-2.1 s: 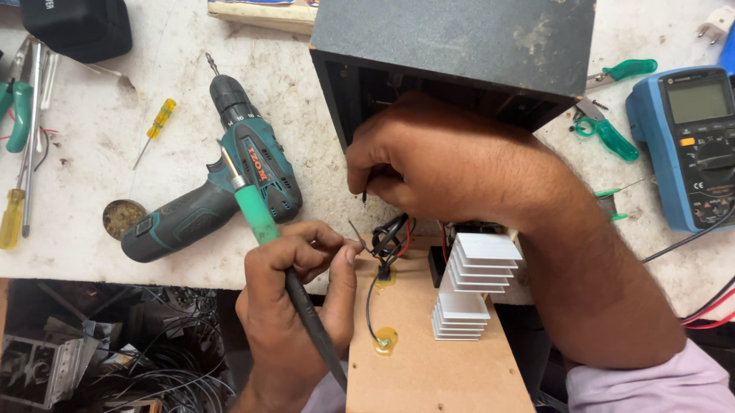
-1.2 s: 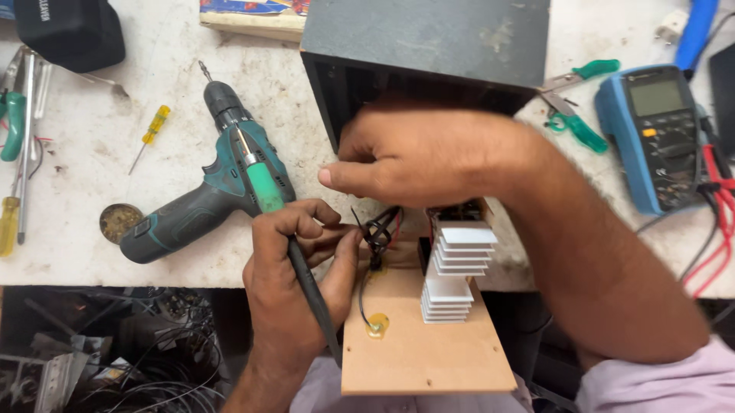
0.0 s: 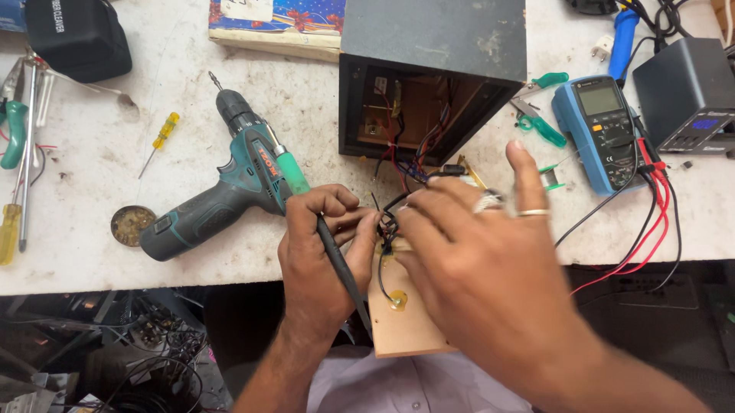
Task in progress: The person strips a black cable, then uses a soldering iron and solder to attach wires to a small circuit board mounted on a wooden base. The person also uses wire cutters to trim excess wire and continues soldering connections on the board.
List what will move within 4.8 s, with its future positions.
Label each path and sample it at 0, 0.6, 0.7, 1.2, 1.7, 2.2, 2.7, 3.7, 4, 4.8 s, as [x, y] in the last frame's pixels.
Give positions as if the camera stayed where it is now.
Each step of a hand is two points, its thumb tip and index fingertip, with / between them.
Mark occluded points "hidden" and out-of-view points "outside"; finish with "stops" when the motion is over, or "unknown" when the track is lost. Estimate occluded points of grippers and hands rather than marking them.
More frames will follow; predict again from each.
green and black soldering iron: [315, 213] [278, 235] [273, 234] [307, 191] [300, 206] [291, 249] [323, 217] [333, 255] [346, 283] [328, 198]
wooden panel with circuit board and heatsink: [404, 307] [439, 286] [439, 284] [452, 274] [449, 290] [442, 295] [417, 292] [460, 288] [466, 269] [442, 243]
left hand: [372, 216]/[337, 207] [344, 227]/[309, 224] [331, 223]/[301, 220] [338, 194]/[323, 180] [338, 207]/[321, 200] [365, 257]/[318, 245] [383, 225]/[348, 213] [366, 253]/[351, 254] [389, 285]/[370, 279] [340, 226]/[342, 209]
right hand: [405, 253]/[407, 211] [391, 238]/[389, 220] [385, 227]/[390, 215] [397, 238]/[402, 223] [380, 241]/[383, 229] [421, 194]/[417, 173] [412, 283]/[403, 224] [417, 234]/[421, 218] [429, 226]/[435, 213] [408, 177]/[407, 179]

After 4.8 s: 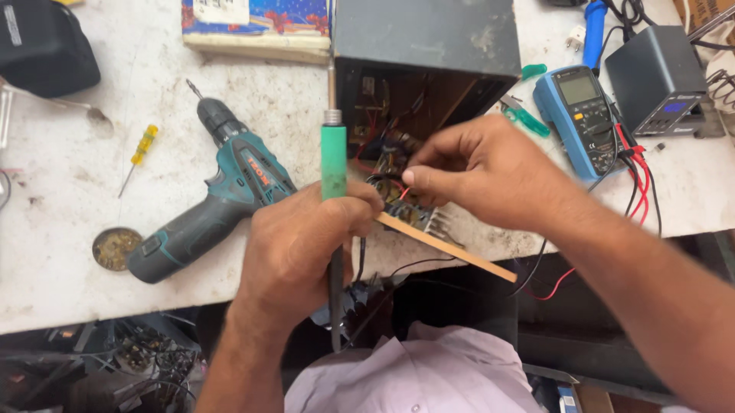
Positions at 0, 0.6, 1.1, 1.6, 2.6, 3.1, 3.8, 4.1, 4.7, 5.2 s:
green and black soldering iron: [334, 206] [300, 210] [236, 174] [248, 223] [259, 213] [239, 160] [306, 111] [308, 115] [302, 138] [326, 188]
wooden panel with circuit board and heatsink: [442, 241] [411, 236] [402, 234] [400, 242] [402, 239] [422, 236] stops
thin red and black speaker wires: [373, 151] [373, 151] [373, 151] [347, 158] [357, 156] [362, 156] [371, 142] [375, 139] [377, 151] [380, 150]
left hand: [348, 234]/[351, 217] [346, 209]/[327, 209] [326, 181]/[272, 174] [334, 212]/[278, 211] [339, 209]/[287, 203] [319, 161]/[276, 144] [364, 135]/[331, 109] [369, 141]/[336, 117] [368, 150]/[335, 137] [405, 190]/[363, 172]
right hand: [409, 178]/[407, 180] [394, 167]/[394, 164] [385, 162]/[379, 157] [360, 162]/[344, 152] [375, 152]/[347, 135] [369, 152]/[353, 138] [378, 148]/[360, 130] [382, 143]/[371, 131] [387, 153]/[365, 129] [425, 159]/[372, 135]

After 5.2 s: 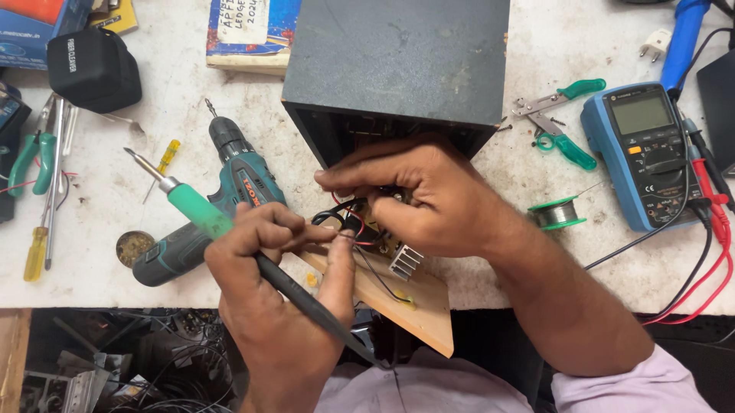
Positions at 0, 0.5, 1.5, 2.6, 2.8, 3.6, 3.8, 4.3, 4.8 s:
green and black soldering iron: [243, 245] [245, 257] [225, 270] [248, 333] [244, 323] [248, 289] [247, 287] [253, 286] [245, 293]
wooden panel with circuit board and heatsink: [390, 289] [390, 289] [381, 289] [373, 279] stops
thin red and black speaker wires: [336, 195] [337, 190] [337, 197] [339, 173] stops
left hand: [349, 245]/[281, 233] [355, 249]/[279, 243] [323, 252]/[253, 249] [253, 326]/[224, 284] [257, 312]/[246, 279] [253, 283]/[253, 264] [252, 284]/[251, 262] [259, 281]/[254, 257] [249, 291]/[249, 262]
right hand: [386, 209]/[327, 181] [390, 223]/[322, 168] [365, 235]/[327, 186] [365, 229]/[334, 192] [363, 228]/[333, 190] [361, 228]/[333, 191] [361, 228]/[333, 192] [356, 225]/[333, 194] [358, 242]/[330, 195]

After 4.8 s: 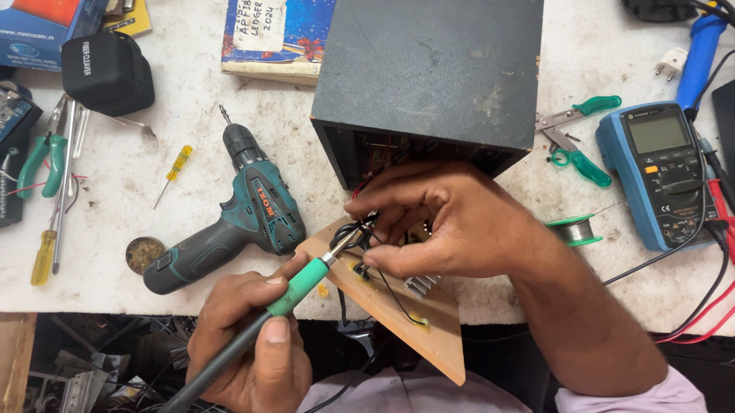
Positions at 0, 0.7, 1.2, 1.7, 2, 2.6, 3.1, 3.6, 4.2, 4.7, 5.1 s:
green and black soldering iron: [269, 313] [271, 315] [281, 308] [288, 301] [288, 300] [291, 297] [285, 305] [283, 309] [285, 309] [290, 301] [292, 298]
thin red and black speaker wires: [361, 186] [364, 186] [362, 188] [364, 188] [364, 187] [364, 186] [364, 187] [364, 187] [364, 210] stops
left hand: [273, 311]/[273, 281] [273, 316]/[274, 282] [286, 303]/[286, 281] [295, 296]/[290, 271] [296, 295]/[291, 270] [298, 294]/[293, 269] [291, 299]/[291, 277] [289, 303]/[286, 277] [290, 302]/[286, 277] [299, 297]/[288, 267] [300, 296]/[294, 266]
right hand: [380, 260]/[352, 212] [378, 258]/[355, 208] [378, 255]/[355, 210] [379, 256]/[355, 209] [378, 256]/[356, 209] [380, 256]/[355, 208] [381, 256]/[356, 209] [379, 257]/[355, 210] [380, 246]/[355, 205] [380, 238]/[352, 203] [381, 238]/[353, 203]

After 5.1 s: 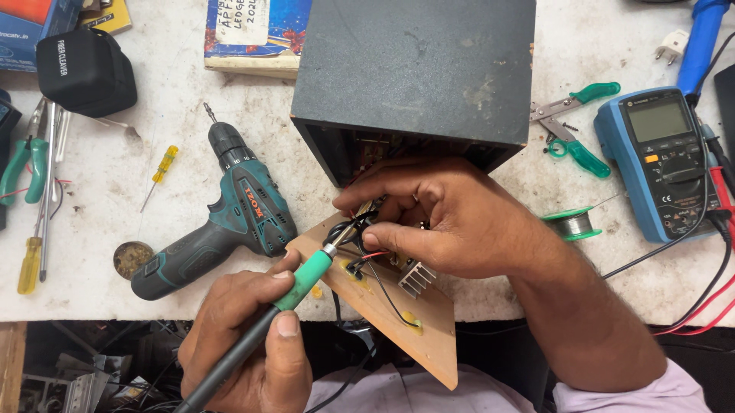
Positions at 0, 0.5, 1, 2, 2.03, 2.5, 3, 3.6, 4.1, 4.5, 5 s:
green and black soldering iron: [277, 307] [277, 310] [277, 311] [269, 316] [269, 317] [271, 316] [267, 318] [269, 322] [266, 321] [272, 319] [276, 316]
left hand: [285, 305]/[278, 273] [285, 304]/[280, 272] [284, 305]/[280, 278] [279, 312]/[267, 277] [279, 312]/[267, 277] [280, 317]/[269, 278] [277, 318]/[266, 279] [278, 322]/[268, 282] [274, 321]/[264, 282] [279, 320]/[271, 282] [284, 316]/[276, 277]

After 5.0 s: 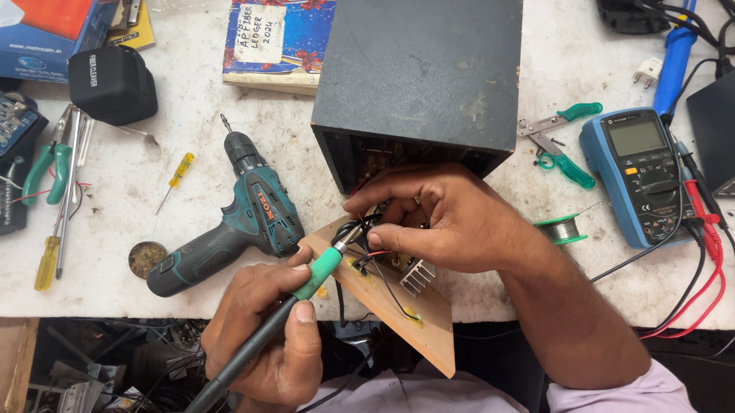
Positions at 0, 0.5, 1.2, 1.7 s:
green and black soldering iron: [294, 297] [295, 299] [287, 308] [287, 310]
left hand: [301, 298]/[295, 263] [302, 301]/[296, 266] [297, 305]/[291, 273] [296, 310]/[292, 279]

